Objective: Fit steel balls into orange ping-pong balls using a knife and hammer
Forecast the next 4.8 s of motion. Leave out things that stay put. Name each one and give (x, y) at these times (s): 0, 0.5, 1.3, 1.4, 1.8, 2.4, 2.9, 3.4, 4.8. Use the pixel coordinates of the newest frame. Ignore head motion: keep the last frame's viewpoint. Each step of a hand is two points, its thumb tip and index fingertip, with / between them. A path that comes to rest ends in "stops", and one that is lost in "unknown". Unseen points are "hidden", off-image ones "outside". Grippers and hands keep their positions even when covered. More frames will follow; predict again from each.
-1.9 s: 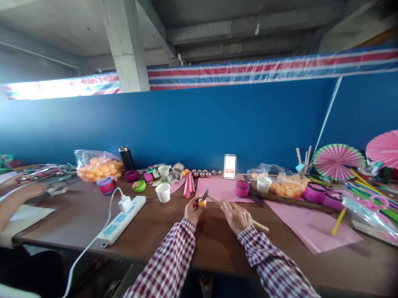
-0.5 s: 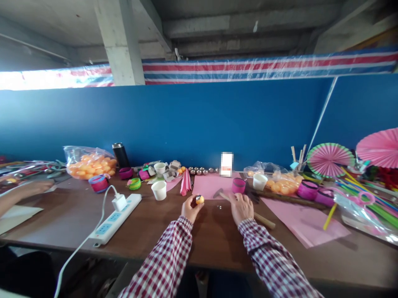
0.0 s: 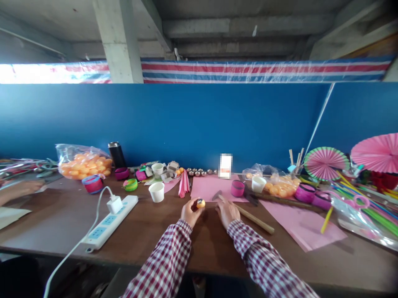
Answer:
right hand: (218, 208)/(217, 208) (219, 205)/(216, 203) (207, 205)/(205, 205) stops

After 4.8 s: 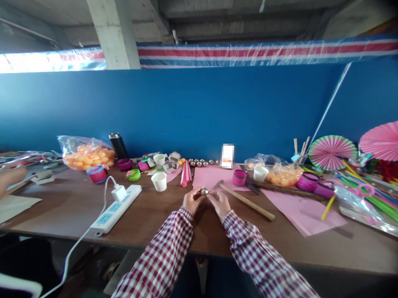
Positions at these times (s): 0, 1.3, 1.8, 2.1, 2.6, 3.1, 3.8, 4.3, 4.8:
wooden-handled hammer: (245, 200) (245, 200) (245, 200) (245, 200) (245, 200) (245, 200) (246, 200) (245, 198) (235, 200)
right hand: (208, 195)/(209, 195) (208, 194)/(208, 190) (204, 198)/(205, 191) (204, 198)/(206, 191) (203, 199)/(204, 191) (204, 198)/(206, 192) (229, 193)/(228, 185) (239, 194)/(237, 193) (227, 195)/(226, 192)

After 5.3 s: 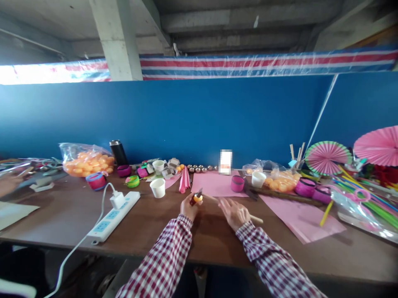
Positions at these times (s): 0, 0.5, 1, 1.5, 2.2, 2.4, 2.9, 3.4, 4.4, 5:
wooden-handled hammer: (230, 207) (230, 205) (231, 206) (232, 204) (230, 207) (233, 204) (245, 205) stops
right hand: (222, 204)/(221, 199) (222, 203)/(221, 199) (223, 202)/(222, 198) (224, 202)/(223, 197) (224, 201)/(223, 198) (224, 201)/(223, 198) (234, 200)/(234, 197) (232, 200)/(228, 197) (210, 201)/(209, 203) (207, 201)/(206, 204)

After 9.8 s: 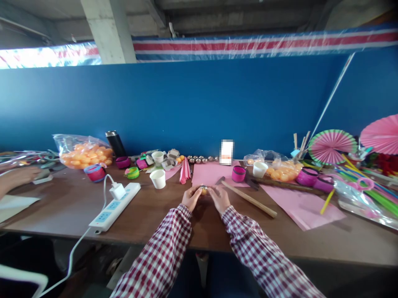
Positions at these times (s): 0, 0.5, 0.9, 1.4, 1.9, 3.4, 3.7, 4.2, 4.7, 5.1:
right hand: (209, 188)/(207, 187) (208, 190)/(206, 187) (207, 192)/(204, 186) (204, 193)/(204, 187) (206, 191)/(204, 187) (207, 194)/(207, 187) (207, 195)/(206, 186) (208, 196)/(206, 188) (208, 197)/(206, 188) (227, 180)/(225, 178)

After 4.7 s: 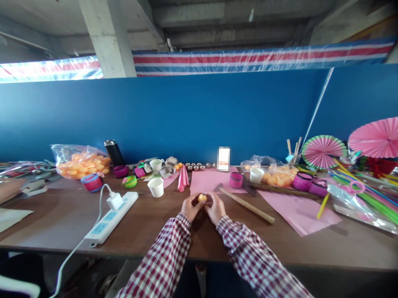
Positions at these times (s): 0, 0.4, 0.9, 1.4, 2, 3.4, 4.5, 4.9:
right hand: (206, 204)/(204, 195) (225, 187)/(222, 184) (220, 201)/(216, 198) (217, 198)/(214, 197) (209, 194)/(209, 195) (204, 198)/(202, 200) stops

